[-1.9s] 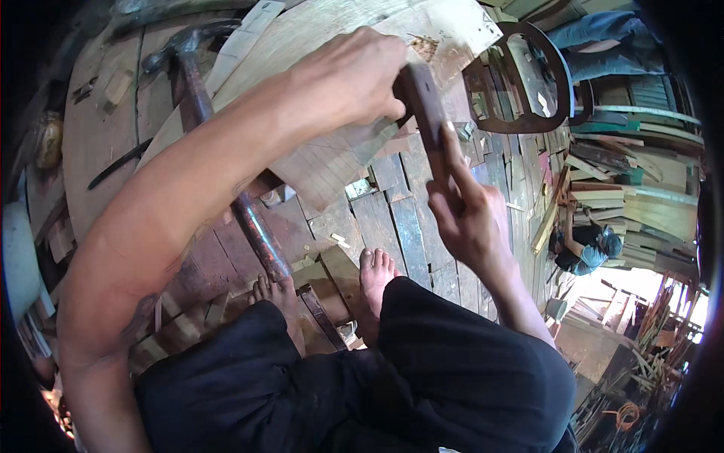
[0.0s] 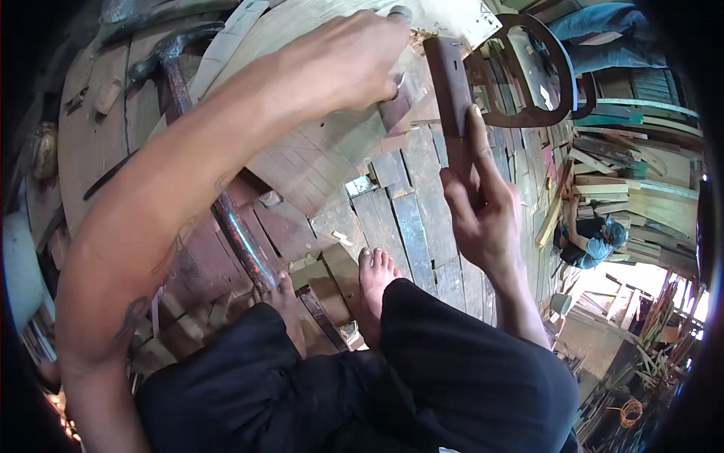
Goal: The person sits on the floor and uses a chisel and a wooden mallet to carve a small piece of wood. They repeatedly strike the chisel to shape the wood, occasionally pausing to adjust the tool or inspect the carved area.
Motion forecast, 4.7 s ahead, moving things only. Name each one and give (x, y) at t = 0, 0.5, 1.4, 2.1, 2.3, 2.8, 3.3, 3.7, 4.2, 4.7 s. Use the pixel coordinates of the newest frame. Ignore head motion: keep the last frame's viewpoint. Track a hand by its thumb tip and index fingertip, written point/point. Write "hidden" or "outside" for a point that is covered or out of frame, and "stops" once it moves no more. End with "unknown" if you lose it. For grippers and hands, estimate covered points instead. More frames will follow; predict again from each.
wooden stick wrapped in dark sandpaper: (455, 111) (436, 125) (434, 118) (422, 100) (436, 121) (432, 119) (424, 98) (428, 117) (414, 93) (426, 110)
left hand: (397, 75)/(375, 63) (398, 76)/(399, 40) (396, 67)/(384, 61) (394, 81)/(387, 72) (398, 78)/(380, 53) (396, 76)/(385, 55) (390, 65)/(378, 62) (389, 75)/(383, 34) (385, 80)/(391, 27) (383, 81)/(390, 29)
right hand: (451, 175)/(476, 108) (437, 188)/(449, 118) (437, 179)/(448, 112) (433, 174)/(441, 104) (434, 182)/(447, 115) (437, 187)/(447, 119) (437, 171)/(446, 103) (428, 184)/(445, 115) (428, 177)/(441, 107) (426, 178)/(444, 110)

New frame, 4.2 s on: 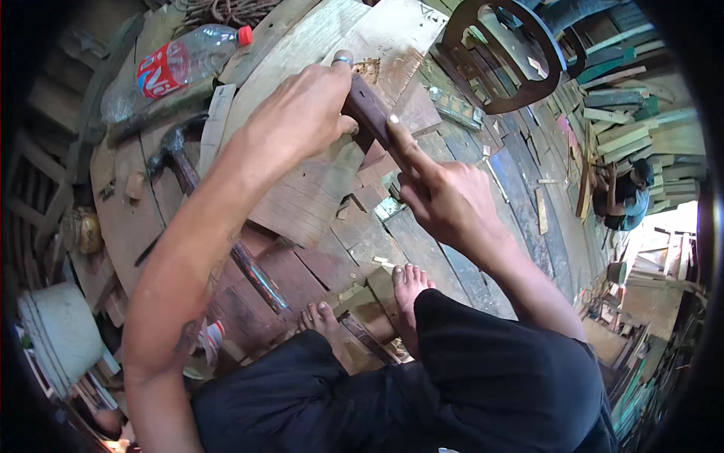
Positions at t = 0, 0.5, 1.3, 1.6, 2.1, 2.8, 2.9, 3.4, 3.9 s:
wooden stick wrapped in dark sandpaper: (379, 122) (392, 135) (391, 133) (388, 136) (372, 117) (384, 124) (372, 110) (384, 127) (364, 107)
right hand: (417, 192)/(405, 127) (413, 194)/(407, 129) (410, 198)/(407, 133) (409, 198)/(404, 133) (404, 178)/(394, 119) (413, 180)/(398, 122) (406, 171)/(393, 116) (405, 178)/(393, 123) (399, 168)/(384, 109)

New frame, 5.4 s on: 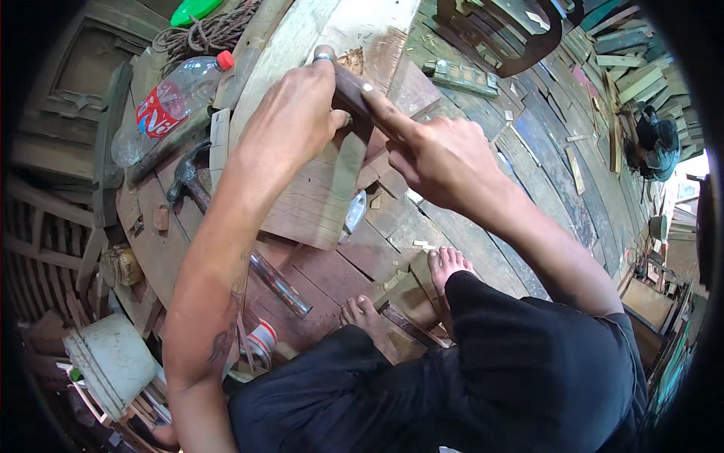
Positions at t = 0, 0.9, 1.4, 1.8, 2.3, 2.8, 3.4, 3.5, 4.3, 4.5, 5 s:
wooden stick wrapped in dark sandpaper: (358, 97) (361, 102) (392, 124) (367, 104) (385, 123) (361, 106) (359, 106) (379, 121) (356, 98) (362, 102) (377, 68)
right hand: (405, 155)/(379, 93) (411, 158)/(384, 101) (426, 181)/(404, 119) (419, 163)/(392, 104) (414, 173)/(392, 114) (406, 154)/(377, 99) (403, 154)/(374, 100) (411, 167)/(387, 113) (398, 152)/(372, 95) (403, 155)/(379, 99) (405, 108)/(396, 57)

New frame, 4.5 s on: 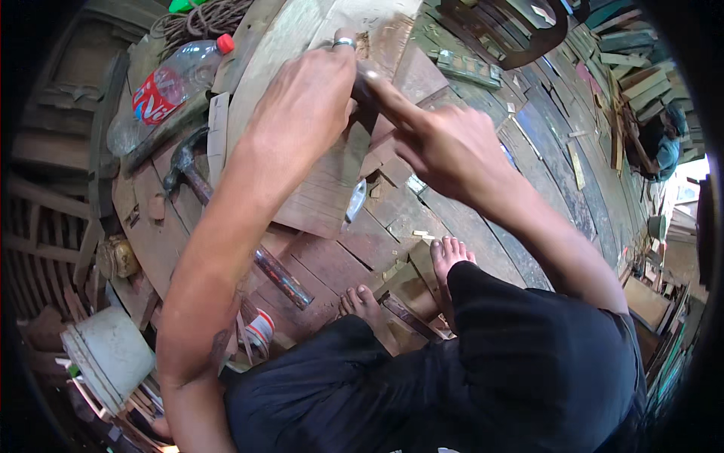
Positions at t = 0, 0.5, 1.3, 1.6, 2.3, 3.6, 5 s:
wooden stick wrapped in dark sandpaper: (366, 88) (383, 54) (444, 76) (459, 93) (462, 93) (462, 98) (481, 96)
small curved dark wood strip: hidden hidden (342, 82) (397, 101) (427, 141) (417, 126) (387, 120)
small curved dark wood strip: hidden (356, 94) (360, 105) (419, 124) (426, 148) (428, 140) (415, 147)
left hand: (349, 103)/(336, 66) (343, 102)/(327, 56) (346, 104)/(344, 52) (404, 139)/(396, 63) (426, 180)/(445, 95) (422, 164)/(436, 80) (392, 139)/(398, 88)
right hand: (407, 143)/(385, 86) (410, 96)/(402, 44) (438, 131)/(434, 86) (432, 131)/(412, 126) (423, 147)/(415, 146) (435, 146)/(416, 114) (434, 160)/(423, 131)

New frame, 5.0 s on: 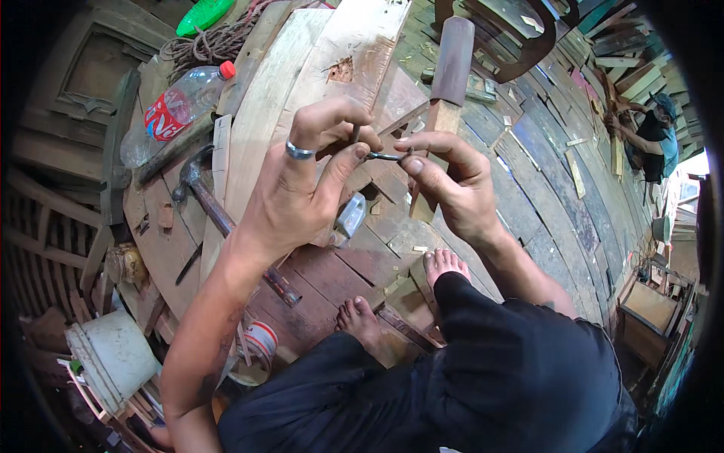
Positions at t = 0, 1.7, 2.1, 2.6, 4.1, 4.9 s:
wooden stick wrapped in dark sandpaper: (446, 104) (448, 114) (455, 112) (446, 113) (431, 117) (419, 83)
small curved dark wood strip: (355, 134) hidden (356, 222) (357, 232) (362, 247) (375, 174)
small curved dark wood strip: (385, 156) (359, 163) (379, 158) (383, 171) (396, 189) (368, 148)
left hand: (363, 151)/(360, 105) (404, 182)/(386, 137) (410, 190)/(395, 128) (410, 212)/(405, 128) (413, 246)/(409, 156) (360, 173)/(362, 141)
right hand: (405, 167)/(395, 142) (395, 182)/(383, 164) (401, 182)/(390, 156) (400, 181)/(388, 164) (395, 216)/(389, 181) (380, 151)/(374, 142)

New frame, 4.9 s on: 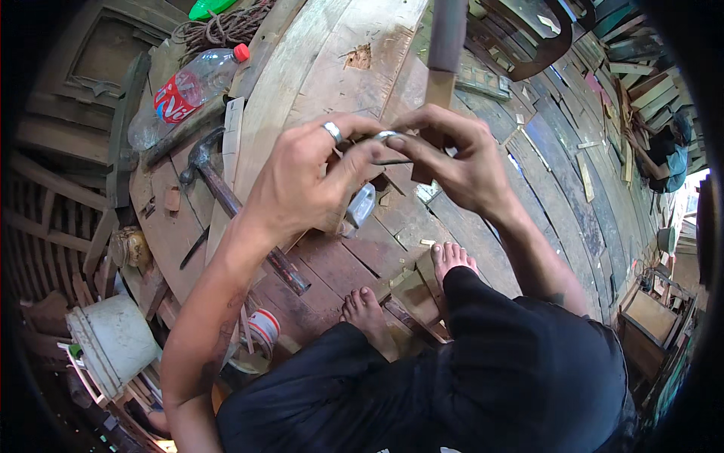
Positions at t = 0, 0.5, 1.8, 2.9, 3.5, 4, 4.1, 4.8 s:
wooden stick wrapped in dark sandpaper: (441, 74) (407, 105) (407, 123) (434, 158) (416, 142) (407, 149) (406, 135) (406, 148)
small curved dark wood strip: (393, 162) (353, 152) hidden hidden hidden hidden hidden hidden
small curved dark wood strip: (387, 135) (343, 114) (363, 121) (381, 127) (375, 126) (372, 129) (374, 125) hidden
left hand: (378, 159)/(381, 128) (330, 118)/(328, 117) (365, 162)/(339, 127) (362, 167)/(357, 139) (357, 167)/(350, 144) (352, 173)/(352, 144) (354, 171)/(355, 140) (359, 166)/(351, 154)
right hand: (399, 138)/(393, 129) (414, 158)/(424, 78) (426, 182)/(422, 114) (440, 212)/(450, 156) (418, 167)/(434, 137) (409, 172)/(414, 121) (411, 160)/(416, 110) (413, 167)/(409, 116)

